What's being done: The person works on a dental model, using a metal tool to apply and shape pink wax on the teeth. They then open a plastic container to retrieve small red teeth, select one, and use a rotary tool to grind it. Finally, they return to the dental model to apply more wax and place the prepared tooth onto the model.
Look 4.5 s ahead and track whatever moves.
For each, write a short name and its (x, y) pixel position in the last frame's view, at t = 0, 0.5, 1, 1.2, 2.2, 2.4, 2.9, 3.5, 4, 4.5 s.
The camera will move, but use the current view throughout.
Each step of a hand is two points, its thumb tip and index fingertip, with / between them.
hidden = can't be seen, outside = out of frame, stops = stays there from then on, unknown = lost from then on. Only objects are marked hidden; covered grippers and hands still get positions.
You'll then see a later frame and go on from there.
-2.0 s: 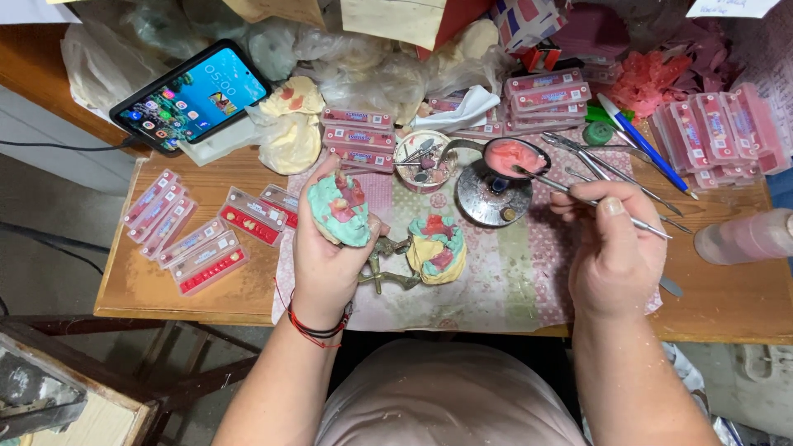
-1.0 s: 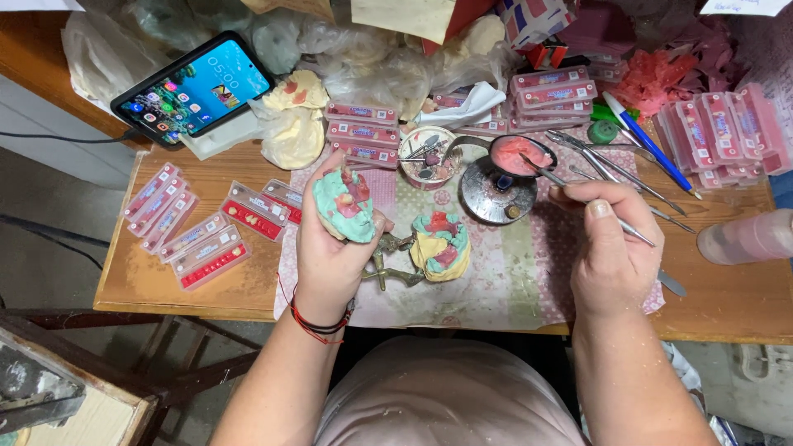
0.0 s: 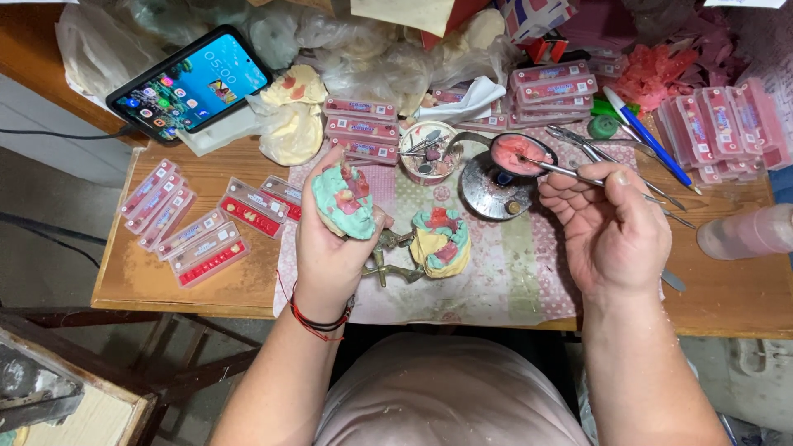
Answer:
metal wax spatula: (592, 182) (592, 197) (589, 201) (601, 196) (581, 187) (587, 187) (565, 200) (567, 198) (550, 257) (505, 306)
right hand: (611, 178)/(585, 172) (601, 207)/(579, 189) (597, 213)/(572, 197) (621, 197)/(592, 188) (607, 184)/(573, 177) (619, 183)/(581, 178) (586, 197)/(560, 192) (595, 200)/(567, 193) (565, 258)/(537, 249) (516, 322)/(494, 304)

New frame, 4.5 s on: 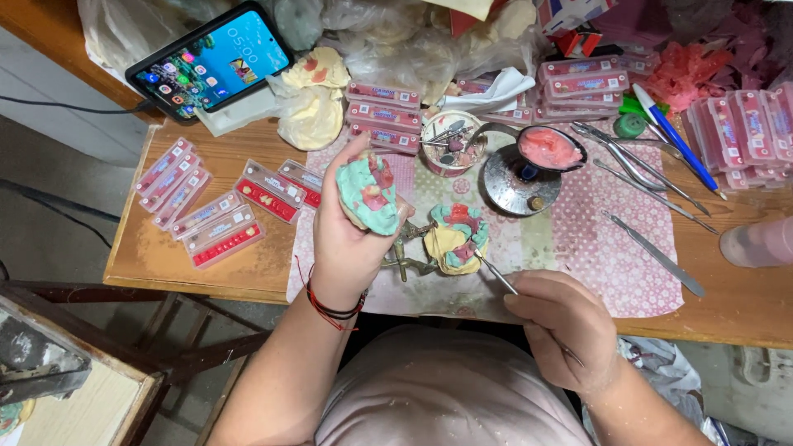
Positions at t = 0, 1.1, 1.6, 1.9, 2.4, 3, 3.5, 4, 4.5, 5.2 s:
metal wax spatula: (525, 305) (521, 294) (518, 298) (541, 304) (507, 300) (658, 213) (618, 202) (626, 186) (623, 171) (630, 175)
right hand: (536, 321)/(513, 302) (543, 326)/(519, 298) (540, 331)/(513, 303) (560, 326)/(529, 295) (520, 339)/(502, 301) (666, 219)/(641, 199) (626, 202)/(606, 193) (652, 178)/(617, 174) (654, 160)/(617, 161) (657, 166)/(621, 165)

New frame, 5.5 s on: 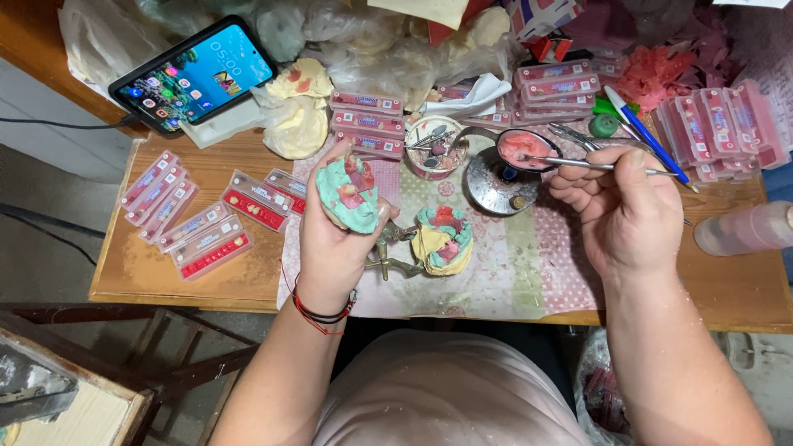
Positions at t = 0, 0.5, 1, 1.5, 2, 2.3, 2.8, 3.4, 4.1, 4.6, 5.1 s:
metal wax spatula: (600, 166) (592, 191) (582, 211) (497, 288) (488, 293) (502, 297) (607, 196) (604, 184) (598, 169) (611, 170) (607, 176)
right hand: (627, 156)/(594, 161) (640, 171)/(602, 182) (613, 201)/(580, 204) (518, 322)/(498, 297) (508, 338)/(489, 306) (530, 331)/(505, 307) (625, 196)/(600, 186) (626, 180)/(596, 177) (629, 159)/(596, 159) (646, 159)/(610, 161) (636, 166)/(597, 169)

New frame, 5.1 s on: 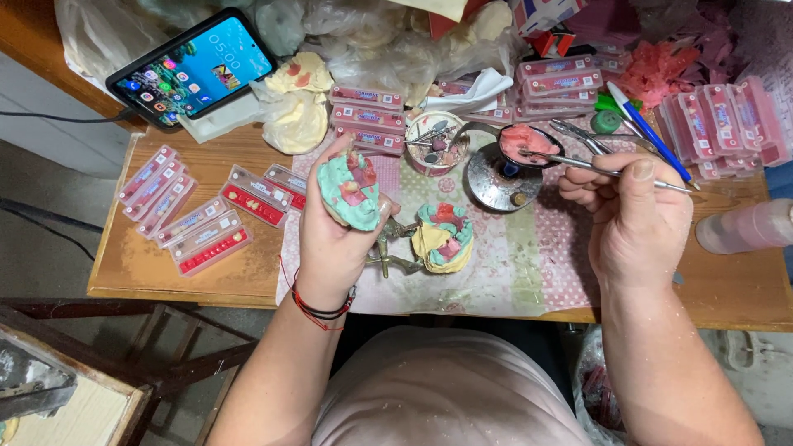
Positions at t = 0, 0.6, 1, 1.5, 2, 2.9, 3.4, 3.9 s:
metal wax spatula: (610, 172) (630, 172) (624, 179) (632, 181) (619, 181) (537, 264) (486, 298) (489, 297)
right hand: (639, 161)/(600, 165) (660, 162)/(625, 163) (653, 171)/(623, 174) (673, 174)/(638, 176) (657, 172)/(623, 175) (579, 269)/(546, 267) (493, 334)/(481, 309) (507, 337)/(483, 308)

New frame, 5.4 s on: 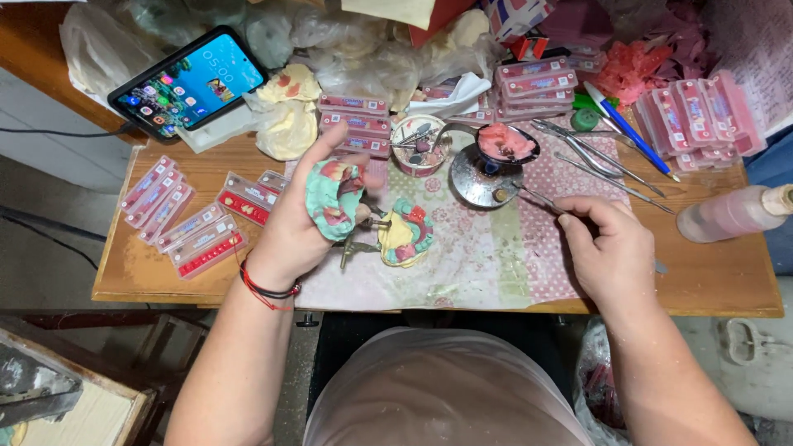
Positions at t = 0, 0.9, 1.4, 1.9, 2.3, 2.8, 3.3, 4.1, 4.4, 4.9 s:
green and yellow dental model on hinged articulator: (351, 213) (372, 216) stops
small artificial tooth: hidden hidden hidden (274, 247) hidden hidden hidden (415, 262) (407, 254) (407, 252)
left hand: (371, 214)/(343, 131) (364, 217)/(362, 153) (363, 223)/(328, 144) (180, 282)/(139, 236) (283, 245)/(282, 254) (303, 239)/(294, 247) (324, 295)/(329, 300) (390, 292)/(367, 288) (362, 264)/(300, 229) (392, 253)/(338, 169)
right hand: (567, 219)/(559, 205) (490, 250)/(483, 245) (496, 258)/(489, 253) (622, 318)/(603, 311) (497, 312)/(498, 302) (483, 286)/(485, 257) (476, 323)/(480, 315) (419, 272)/(420, 264) (409, 261)/(409, 251) (413, 260)/(407, 249)

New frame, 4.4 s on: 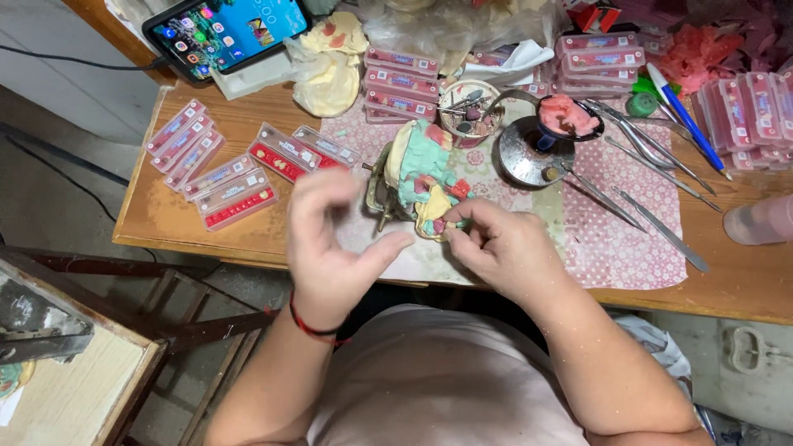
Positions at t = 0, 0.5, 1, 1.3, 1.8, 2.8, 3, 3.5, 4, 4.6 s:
green and yellow dental model on hinged articulator: (420, 178) (424, 179) (427, 180) (426, 180) (425, 179) (426, 179) (426, 179) (430, 180) (426, 192) (485, 243)
left hand: (414, 229)/(355, 185) (439, 222)/(394, 126) (438, 224)/(398, 130) (441, 223)/(400, 128) (436, 221)/(397, 129) (438, 223)/(399, 127) (436, 219)/(397, 126) (428, 190)/(400, 116) (429, 180)/(384, 115) (453, 196)/(495, 172)
right hand: (450, 234)/(450, 223) (453, 233)/(447, 222) (450, 235)/(447, 227) (450, 236)/(446, 228) (449, 238)/(444, 220) (449, 230)/(447, 224) (453, 231)/(447, 223) (459, 242)/(483, 188) (447, 266)/(472, 175) (472, 294)/(500, 176)

